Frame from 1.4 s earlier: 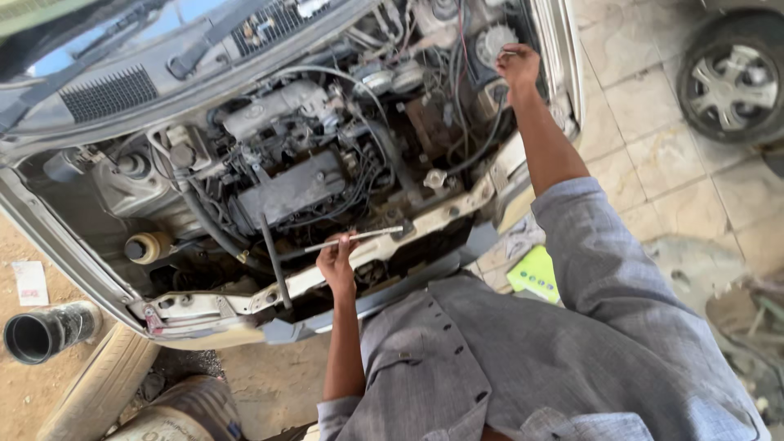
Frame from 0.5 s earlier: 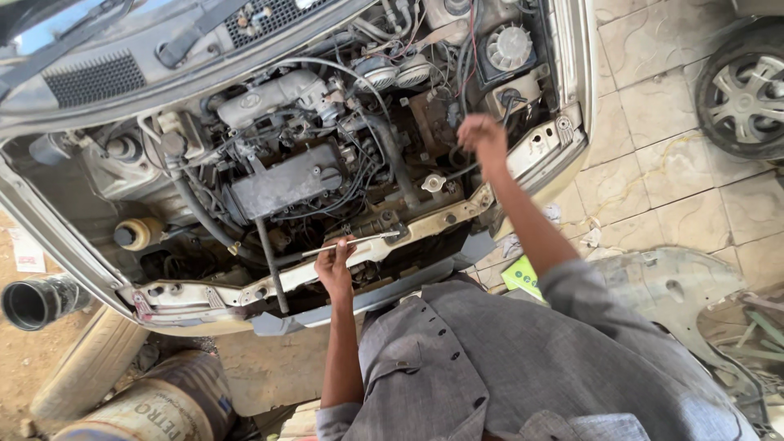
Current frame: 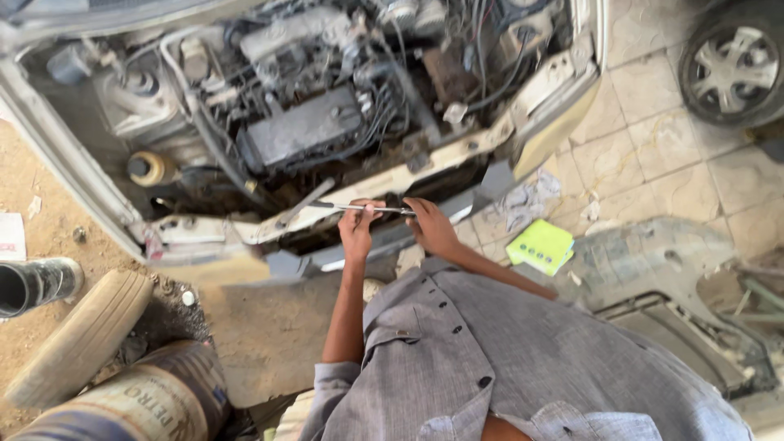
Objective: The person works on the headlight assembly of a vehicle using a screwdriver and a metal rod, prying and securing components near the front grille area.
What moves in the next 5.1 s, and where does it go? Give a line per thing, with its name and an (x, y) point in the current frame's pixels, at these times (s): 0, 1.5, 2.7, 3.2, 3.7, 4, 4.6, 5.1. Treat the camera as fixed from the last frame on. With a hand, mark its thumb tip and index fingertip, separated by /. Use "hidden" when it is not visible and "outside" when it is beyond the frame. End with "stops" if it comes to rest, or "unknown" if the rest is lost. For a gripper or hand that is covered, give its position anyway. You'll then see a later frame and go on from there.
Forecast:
T-handle socket wrench: (345, 207) (224, 241) (165, 195) (198, 181) (197, 184) (166, 191) (103, 202) (154, 189)
left hand: (370, 206)/(373, 203) (235, 239)/(241, 236) (212, 184)/(191, 176) (207, 193)/(194, 190) (207, 193)/(188, 186) (178, 188)/(165, 185) (171, 168)/(166, 164) (174, 161)/(179, 166)
right hand: (408, 218)/(405, 201) (333, 230)/(330, 221) (169, 192)/(165, 186) (201, 178)/(200, 170) (203, 183)/(198, 174) (174, 192)/(168, 183) (109, 207)/(104, 197) (107, 219)/(92, 202)

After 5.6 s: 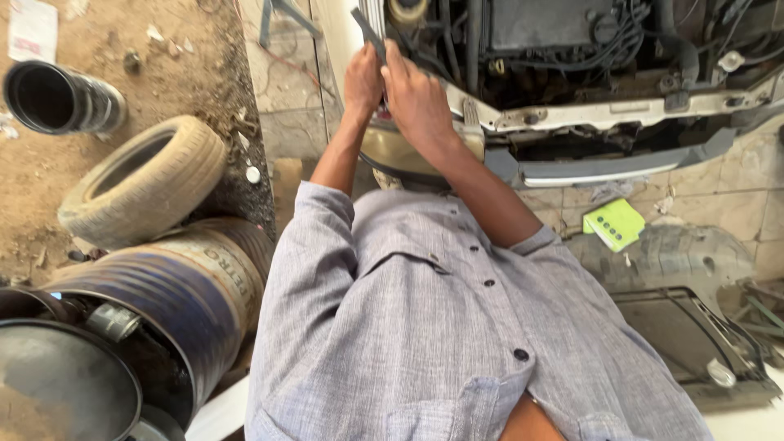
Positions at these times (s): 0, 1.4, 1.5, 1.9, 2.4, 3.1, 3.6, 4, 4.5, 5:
T-handle socket wrench: (377, 47) (406, 61) (404, 60) (407, 63) (390, 53) (383, 46) (384, 42) (371, 45) (378, 55) (380, 81)
left hand: (377, 61)/(377, 46) (389, 57)/(385, 45) (388, 56)/(382, 46) (383, 58)/(379, 46) (379, 58)/(380, 37) (400, 59)/(389, 61) outside/(366, 30) (311, 23)/(326, 55) outside/(386, 20) (393, 43)/(380, 62)
right hand: (385, 75)/(392, 42) (411, 72)/(419, 62) (406, 77)/(415, 67) (405, 76)/(411, 70) (392, 77)/(405, 66) (383, 73)/(398, 64) (388, 86)/(397, 59) (382, 58)/(376, 39) (390, 65)/(389, 44) (366, 58)/(385, 63)

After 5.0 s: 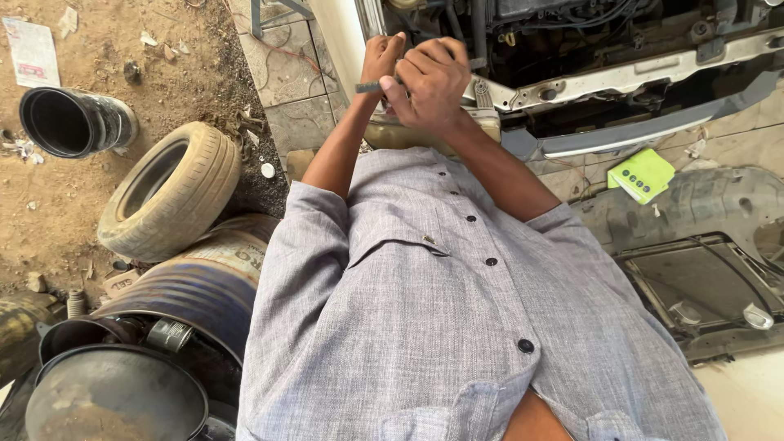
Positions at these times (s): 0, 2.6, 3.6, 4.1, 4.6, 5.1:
T-handle socket wrench: (394, 83) (385, 47) (391, 87) (387, 112) (399, 84) (387, 85)
left hand: (401, 34)/(389, 56) (433, 78)/(435, 81) (424, 91)/(426, 84) (413, 71)/(406, 79) (405, 54)/(399, 72) (398, 63)/(399, 70)
right hand: (383, 76)/(402, 75) (362, 47)/(372, 16) (390, 107)/(398, 80) (368, 106)/(384, 101) (367, 109)/(423, 64) (388, 115)/(382, 109)

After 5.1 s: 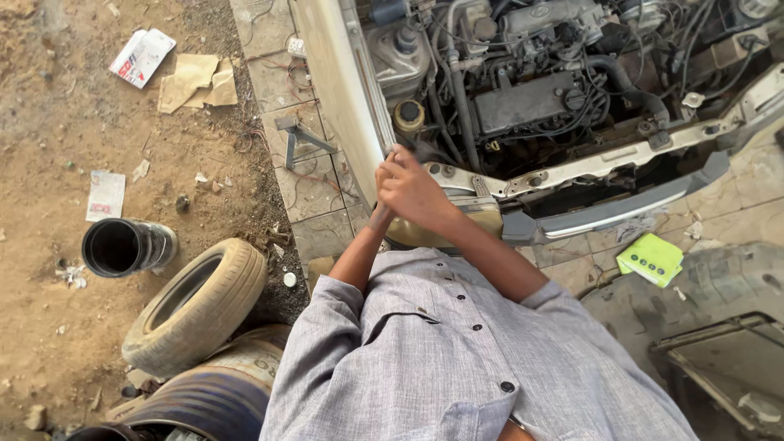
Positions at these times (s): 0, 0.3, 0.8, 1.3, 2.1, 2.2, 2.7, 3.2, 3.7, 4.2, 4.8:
T-handle socket wrench: (394, 172) (395, 173) (404, 168) (412, 164) (413, 163) (419, 157) (418, 162) (413, 167) (408, 162) (407, 161) (399, 159)
left hand: (403, 155)/(404, 161) (402, 153)/(401, 156) (415, 178)/(413, 161) (417, 170)/(413, 151) (410, 172)/(414, 160) (408, 170)/(411, 158) (410, 173)/(415, 163) (412, 176)/(409, 172) (402, 168)/(407, 158) stops
right hand: (396, 193)/(391, 190) (389, 177)/(400, 150) (406, 186)/(389, 177) (389, 178)/(417, 151) (404, 173)/(415, 135) (408, 182)/(432, 132) (408, 180)/(428, 135) (403, 172)/(421, 139) (417, 172)/(408, 167) (414, 169)/(403, 124) (397, 168)/(397, 141)

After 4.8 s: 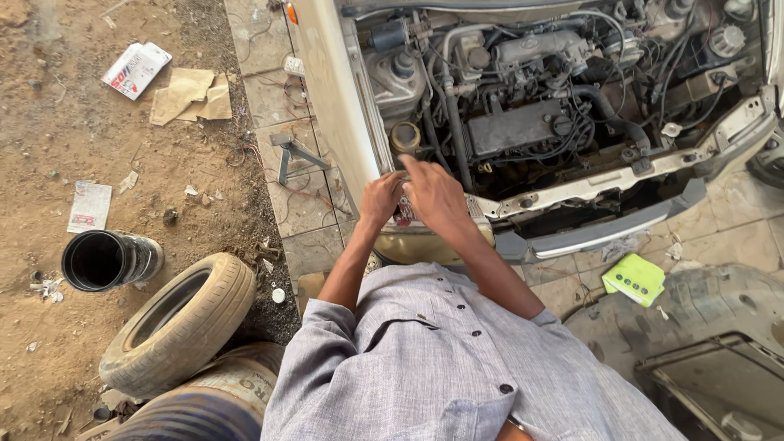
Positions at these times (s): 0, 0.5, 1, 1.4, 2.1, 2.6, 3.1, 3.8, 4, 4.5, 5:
T-handle socket wrench: (404, 178) (404, 173) (404, 172) (406, 173) (398, 189) (408, 190) (431, 192) (488, 225) (486, 225) (498, 243) (488, 246)
left hand: (402, 184)/(403, 172) (398, 183)/(399, 175) (396, 184)/(400, 166) (403, 184)/(408, 173) (395, 186)/(399, 171) (383, 178)/(380, 175) (386, 180)/(380, 176) (436, 158)/(443, 168) (436, 135)/(442, 144) outside/(365, 5) (424, 161)/(429, 153)
right hand: (404, 186)/(404, 160) (396, 185)/(409, 156) (398, 187)/(409, 148) (405, 178)/(407, 161) (413, 191)/(402, 182) (420, 195)/(409, 187) (439, 193)/(435, 184) (498, 226)/(504, 216) (490, 225)/(496, 214) (503, 246)/(511, 236) (490, 246)/(494, 237)

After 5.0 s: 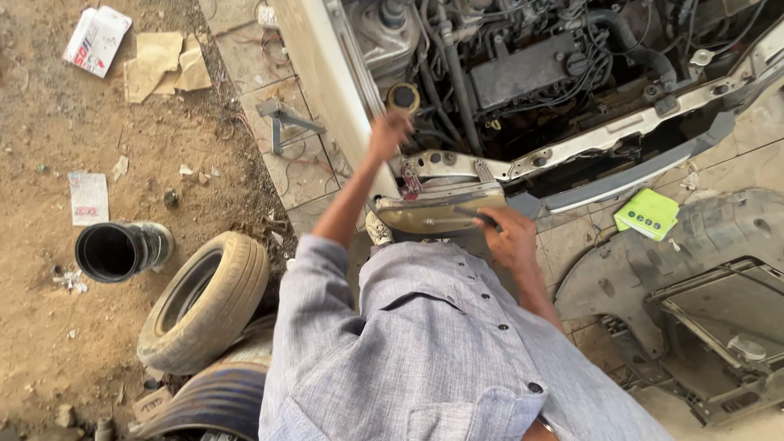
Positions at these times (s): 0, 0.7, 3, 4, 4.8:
T-handle socket wrench: (475, 219) (461, 177) hidden (331, 37) (345, 36)
left hand: (406, 124)/(410, 115) (469, 211)/(456, 168) (429, 203)/(425, 194) (368, 37)/(366, 21) (357, 22)/(357, 35)
right hand: (478, 219)/(481, 209) (472, 185)/(481, 176) unknown

